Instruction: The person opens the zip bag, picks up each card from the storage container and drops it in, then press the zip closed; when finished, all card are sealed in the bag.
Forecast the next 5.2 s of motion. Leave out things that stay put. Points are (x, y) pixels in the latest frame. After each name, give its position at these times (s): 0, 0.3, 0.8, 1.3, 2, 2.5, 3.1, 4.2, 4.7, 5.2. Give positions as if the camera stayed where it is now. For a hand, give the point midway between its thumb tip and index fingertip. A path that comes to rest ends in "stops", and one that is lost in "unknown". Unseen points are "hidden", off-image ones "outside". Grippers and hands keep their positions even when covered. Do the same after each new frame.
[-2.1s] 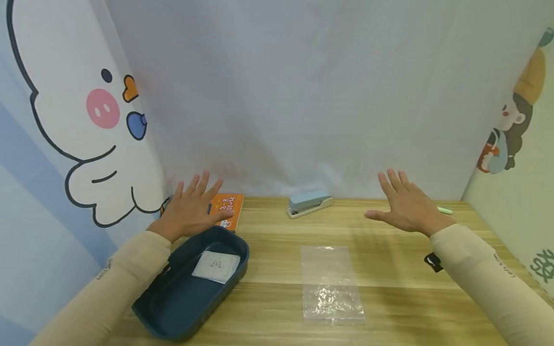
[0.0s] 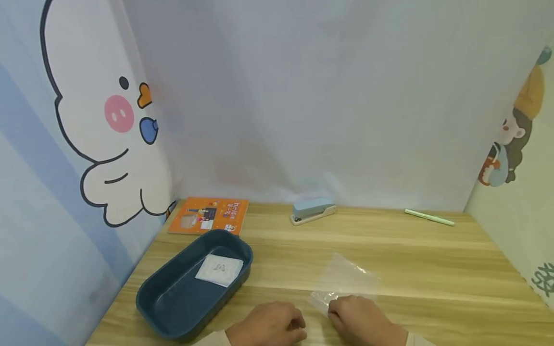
clear plastic zip bag: (345, 287) (340, 291) (347, 304) (348, 303) (343, 312) (344, 313) (336, 304) (336, 318) (330, 311) (322, 314)
left hand: (301, 324) (309, 309) (308, 307) (312, 314) (300, 311) (304, 312) (308, 303) (305, 296) (308, 297) (307, 289)
right hand: (324, 311) (310, 309) (306, 309) (307, 305) (316, 291) (315, 311) (314, 313) (312, 302) (305, 295) (304, 298)

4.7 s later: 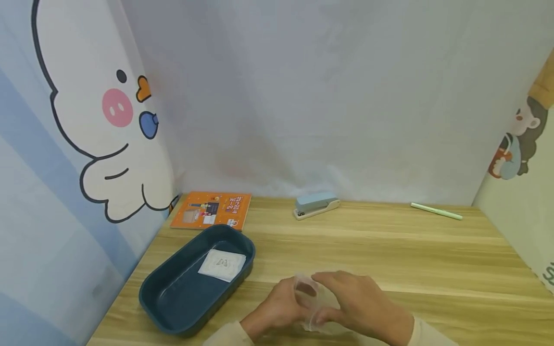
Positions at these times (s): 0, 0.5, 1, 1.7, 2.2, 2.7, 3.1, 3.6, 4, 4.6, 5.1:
clear plastic zip bag: (333, 308) (325, 310) (329, 305) (331, 304) (332, 311) (348, 293) (356, 286) (364, 284) (363, 284) (362, 282) (357, 280)
white printed card: (222, 264) (222, 264) (222, 264) (222, 264) (222, 264) (222, 264) (222, 264) (227, 267) (227, 264) (227, 253) (285, 262)
left hand: (311, 293) (310, 285) (301, 282) (294, 289) (299, 294) (262, 265) (222, 258) (219, 265) (217, 264) (223, 252) (275, 259)
right hand: (308, 292) (307, 295) (313, 289) (317, 287) (309, 293) (328, 278) (337, 271) (344, 270) (344, 271) (344, 267) (339, 265)

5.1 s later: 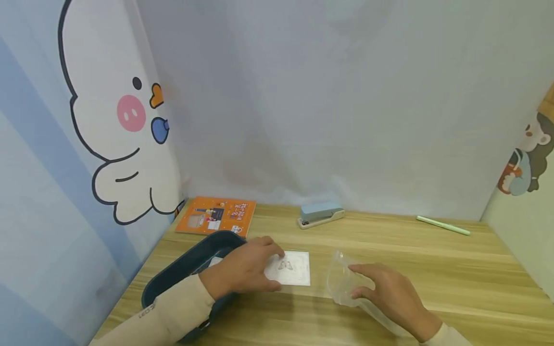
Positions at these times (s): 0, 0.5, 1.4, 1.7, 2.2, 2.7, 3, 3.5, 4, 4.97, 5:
clear plastic zip bag: (361, 291) (361, 292) (356, 292) (354, 293) (353, 292) (351, 288) (349, 289) (348, 289) (346, 287) (346, 291) (346, 291)
white printed card: (288, 268) (313, 282) (324, 280) (328, 282) (330, 281) (331, 280) (331, 278) (332, 278) (344, 284) (353, 293) (353, 293)
left hand: (278, 266) (299, 276) (303, 275) (305, 279) (307, 273) (310, 272) (311, 272) (312, 276) (312, 291) (280, 277) (277, 275)
right hand: (342, 275) (338, 276) (335, 276) (333, 276) stops

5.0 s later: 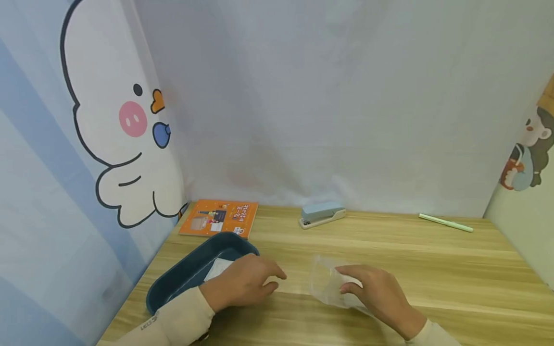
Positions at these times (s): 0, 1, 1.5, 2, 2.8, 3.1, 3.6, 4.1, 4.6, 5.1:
white printed card: (220, 269) (231, 274) (233, 274) (233, 273) (239, 256) (251, 259) (273, 265) (296, 273) (310, 279) (314, 278)
left hand: (279, 275) (232, 263) (223, 271) (221, 273) (231, 255) (242, 257) (265, 266) (285, 270) (292, 279) (292, 276)

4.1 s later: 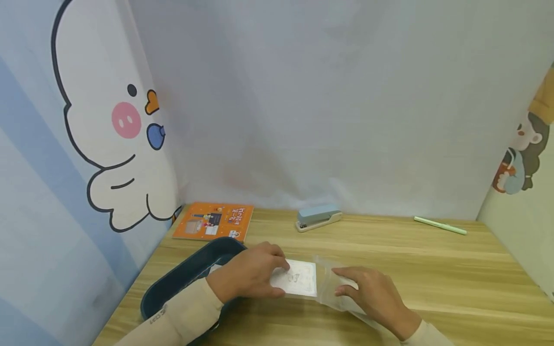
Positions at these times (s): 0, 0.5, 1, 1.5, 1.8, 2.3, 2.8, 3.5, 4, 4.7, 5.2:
white printed card: (294, 278) (307, 283) (311, 283) (325, 287) (332, 288) (344, 286) (346, 286) (350, 288) stops
white printed card: (214, 269) (214, 269) (214, 269) (214, 269) (214, 269) (214, 269) (214, 269) (214, 269) (232, 292) stops
left hand: (282, 274) (289, 283) (289, 280) (302, 289) (306, 288) (302, 287) (283, 278) (243, 269) (230, 271) (225, 278) (217, 280)

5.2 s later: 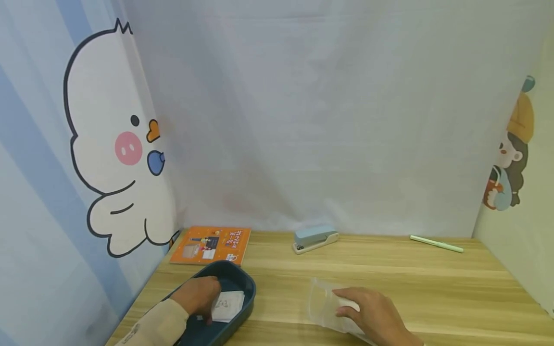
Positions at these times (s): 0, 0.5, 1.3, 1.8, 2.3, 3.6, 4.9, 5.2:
white printed card: (227, 306) (226, 304) (221, 293) (240, 285) (260, 286) (306, 303) (334, 304) (342, 304)
left hand: (213, 304) (212, 304) (209, 296) (231, 288) (250, 288) (284, 307) (300, 310) (292, 307)

